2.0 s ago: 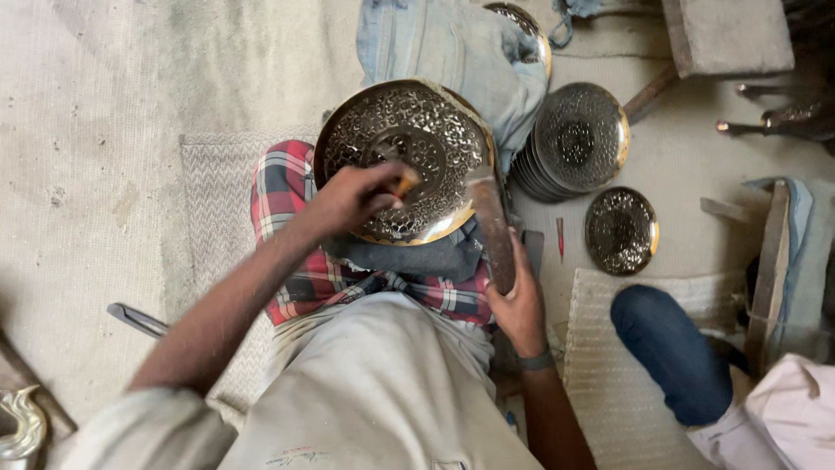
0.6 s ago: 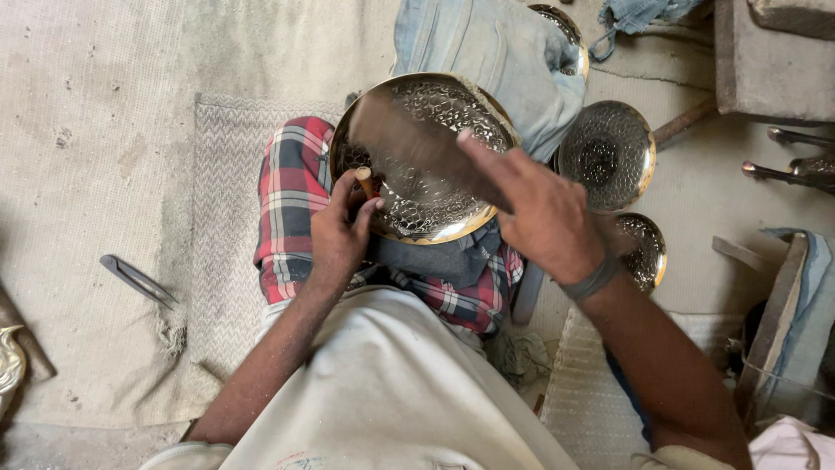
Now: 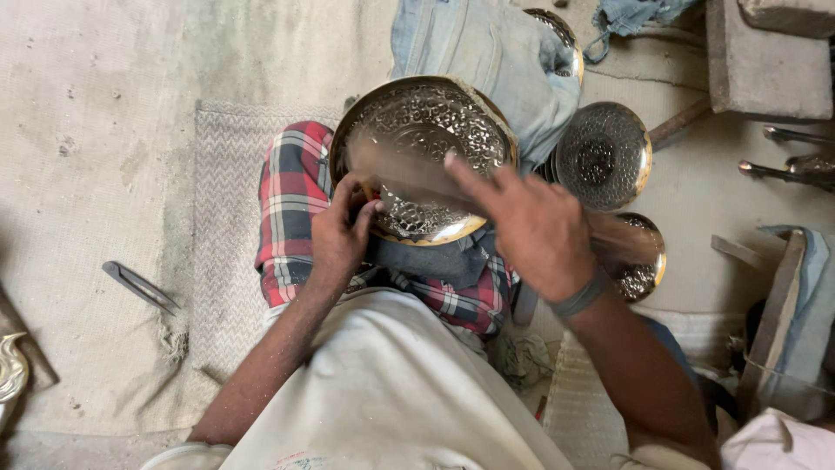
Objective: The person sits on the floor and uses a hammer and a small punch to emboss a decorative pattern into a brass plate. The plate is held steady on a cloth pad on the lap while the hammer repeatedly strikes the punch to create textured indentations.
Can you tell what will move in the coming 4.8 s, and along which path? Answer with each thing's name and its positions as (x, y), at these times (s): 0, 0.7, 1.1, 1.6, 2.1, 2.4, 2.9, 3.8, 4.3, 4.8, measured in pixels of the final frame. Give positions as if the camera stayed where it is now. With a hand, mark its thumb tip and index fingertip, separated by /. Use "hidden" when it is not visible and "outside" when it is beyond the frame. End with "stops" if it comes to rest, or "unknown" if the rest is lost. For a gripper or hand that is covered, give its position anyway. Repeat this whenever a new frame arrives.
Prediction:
wooden striking stick: (498, 202) (547, 185) (515, 212) (504, 224) (552, 190) (510, 215) (523, 172) (514, 221) (529, 225) (541, 201)
small orange-handled punch: (368, 193) (416, 188) (417, 189) (418, 192) (417, 186) (388, 179) (402, 189) (405, 195) (407, 190) (415, 173)
left hand: (379, 205)/(363, 174) (414, 211)/(418, 176) (411, 209)/(417, 175) (409, 210)/(420, 177) (406, 206)/(420, 179) (401, 199)/(387, 168) (405, 204)/(395, 173) (405, 203)/(402, 172) (404, 201)/(401, 170) (416, 193)/(415, 160)
right hand: (495, 208)/(455, 153) (517, 225)/(561, 161) (514, 251)/(521, 184) (506, 252)/(514, 187) (520, 247)/(539, 189) (509, 254)/(528, 192) (513, 221)/(522, 153) (518, 239)/(502, 176) (532, 242)/(512, 176) (529, 248)/(564, 185)

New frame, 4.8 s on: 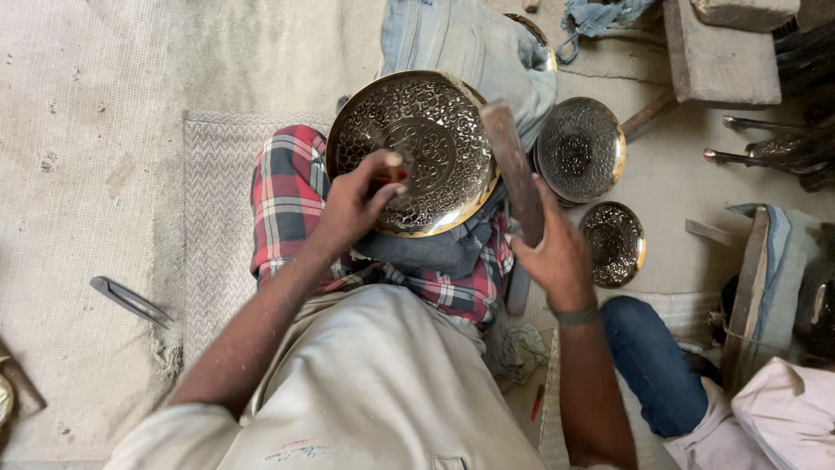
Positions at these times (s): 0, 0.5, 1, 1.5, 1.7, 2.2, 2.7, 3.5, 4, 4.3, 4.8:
wooden striking stick: (518, 189) (540, 204) (502, 219) (510, 238) (512, 237) (497, 221) (534, 235) (501, 240) (537, 236) (520, 229) (541, 192)
small orange-handled punch: (395, 171) (419, 179) (422, 179) (421, 185) (423, 183) (428, 183) (441, 193) (439, 196) (442, 192) (430, 168) (427, 183)
left hand: (398, 190)/(394, 158) (418, 197)/(425, 169) (418, 197)/(429, 167) (418, 201)/(432, 171) (419, 199)/(434, 169) (423, 198)/(437, 169) (431, 208)/(452, 182) (432, 212)/(456, 188) (431, 208)/(453, 184) (427, 189)/(438, 155) (422, 201)/(428, 169)
right hand: (510, 235)/(538, 172) (509, 243)/(537, 190) (510, 247)/(522, 192) (515, 253)/(521, 195) (514, 254)/(527, 196) (504, 260)/(530, 209) (495, 273)/(520, 241) (511, 274)/(533, 235) (518, 272)/(548, 242) (500, 274)/(527, 233) (513, 237)/(538, 193)

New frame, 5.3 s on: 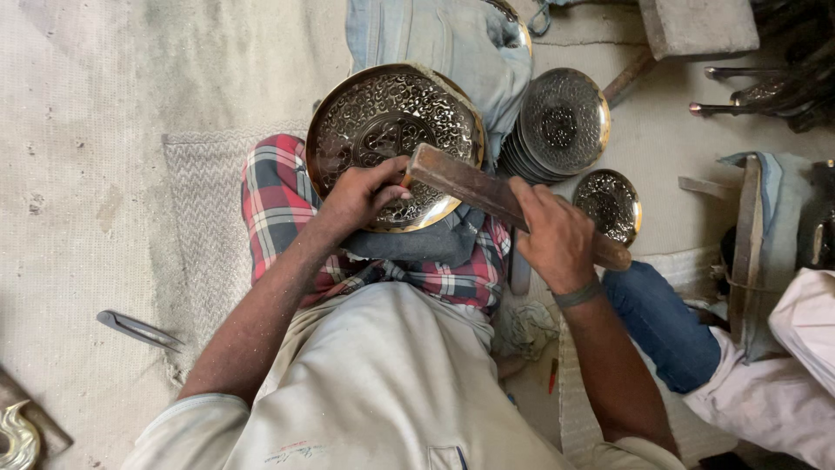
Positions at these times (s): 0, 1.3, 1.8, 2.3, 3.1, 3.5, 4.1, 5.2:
wooden striking stick: (511, 205) (501, 172) (491, 177) (507, 206) (507, 220) (512, 250) (503, 247) (487, 253)
small orange-handled punch: (407, 180) (402, 170) (407, 180) (408, 185) (410, 185) (431, 203) stops
left hand: (406, 192)/(409, 159) (405, 192)/(405, 159) (406, 199)/(409, 165) (406, 201)/(410, 165) (408, 201)/(416, 170) (417, 216)/(448, 192) (417, 218)/(446, 202) (416, 214)/(446, 202)
right hand: (516, 223)/(516, 173) (515, 223)/(525, 168) (508, 214)/(513, 164) (507, 224)/(512, 174) (510, 233)/(520, 189) (492, 274)/(517, 244) (501, 278)/(517, 250) (501, 281)/(519, 252)

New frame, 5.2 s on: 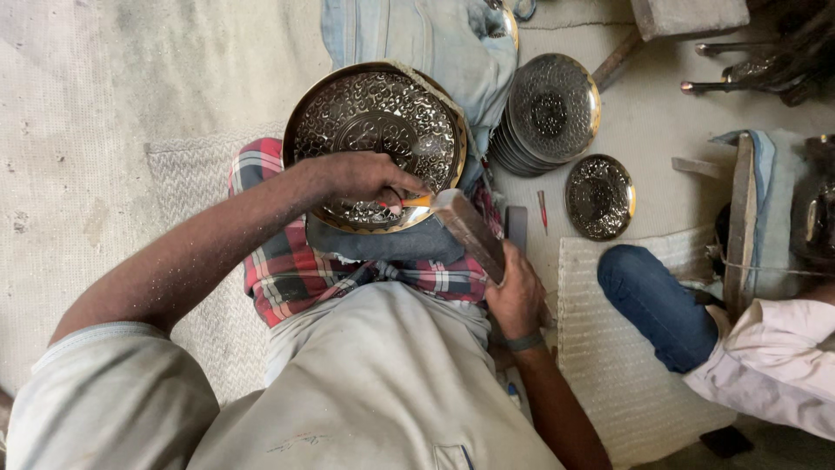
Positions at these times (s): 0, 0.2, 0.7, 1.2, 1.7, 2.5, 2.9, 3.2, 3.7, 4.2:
wooden striking stick: (479, 244) (549, 236) (528, 236) (511, 239) (485, 239) (480, 233) (458, 206) (441, 173) (436, 158) (474, 171)
small orange-handled punch: (415, 201) (417, 198) (419, 199) (419, 199) (420, 201) (412, 188) (344, 179) (349, 178) (348, 176) (353, 191)
left hand: (405, 208)/(434, 195) (403, 208)/(434, 190) (405, 208)/(435, 190) (408, 210)/(436, 188) (404, 209)/(434, 192) (405, 197)/(427, 177) (362, 185)/(341, 165) (359, 185)/(340, 164) (357, 186)/(342, 166) (358, 186)/(350, 177)
right hand: (495, 272)/(511, 242) (498, 260)/(526, 237) (491, 260)/(515, 233) (494, 268)/(514, 237) (491, 271)/(516, 237) (477, 274)/(501, 237) (472, 240)/(483, 188) (460, 192)/(439, 137) (471, 176)/(439, 132) (477, 186)/(440, 135)

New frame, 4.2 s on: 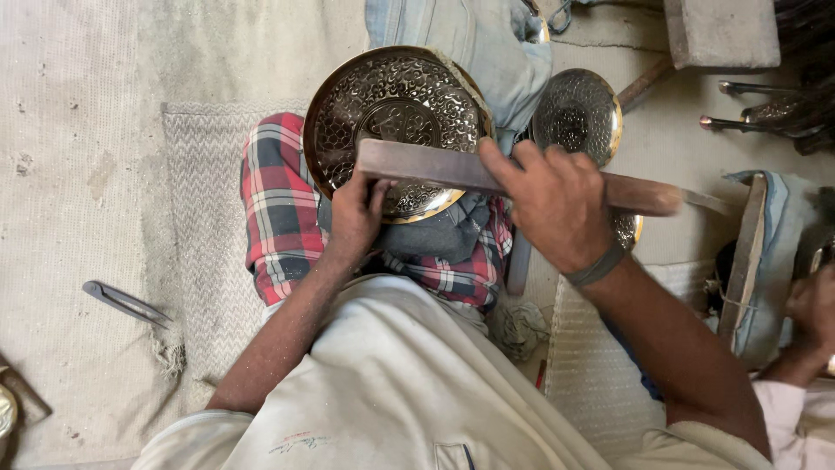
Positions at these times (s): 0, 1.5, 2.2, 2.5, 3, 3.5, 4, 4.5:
wooden striking stick: (515, 178) (525, 175) (499, 170) (514, 179) (492, 168) (506, 186) (509, 174) (505, 185)
small orange-handled punch: (381, 181) (399, 174) (399, 166) (399, 173) (389, 160) (419, 170) stops
left hand: (386, 177)/(380, 167) (401, 183)/(395, 151) (401, 186)/(400, 153) (402, 185)/(398, 151) (400, 178)/(392, 146) (415, 192)/(420, 154) stops
right hand: (513, 192)/(488, 137) (520, 189)/(514, 138) (523, 202)/(510, 151) (524, 203)/(518, 151) (522, 212)/(522, 159) (508, 232)/(531, 183) (524, 227)/(526, 176) (519, 230)/(529, 180)

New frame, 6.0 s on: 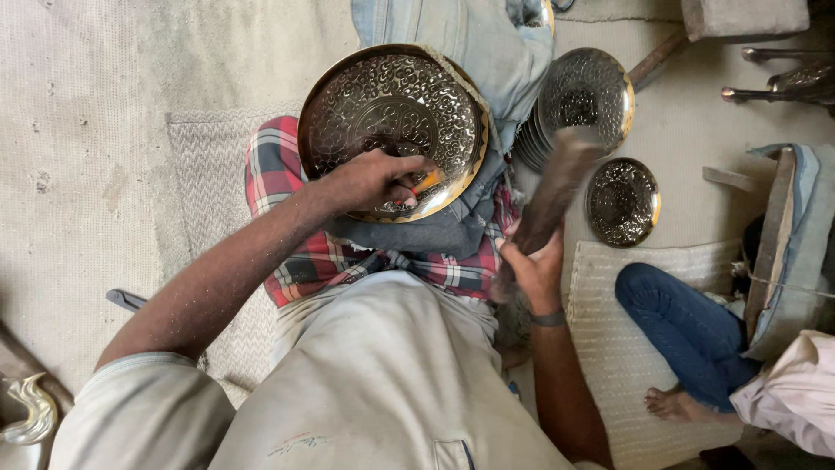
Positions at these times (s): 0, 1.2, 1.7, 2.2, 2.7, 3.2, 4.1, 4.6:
wooden striking stick: (545, 209) (522, 205) (492, 223) (477, 238) (444, 176) (463, 141) (410, 130) (448, 146)
small orange-handled punch: (424, 184) (419, 187) (421, 189) (415, 202) (332, 177) (335, 186) (333, 175) (339, 183)
left hand: (417, 204)/(435, 167) (409, 202)/(434, 173) (407, 203)/(434, 174) (400, 202)/(435, 183) (350, 190)/(323, 167) (348, 190)/(321, 169) (350, 190)/(328, 170) (353, 192)/(329, 163)
right hand: (504, 240)/(531, 202) (505, 255)/(523, 214) (506, 260)/(521, 218) (486, 270)/(515, 234) (466, 220)/(470, 162) (455, 149)/(411, 103) (469, 155)/(426, 110) (454, 156)/(416, 117)

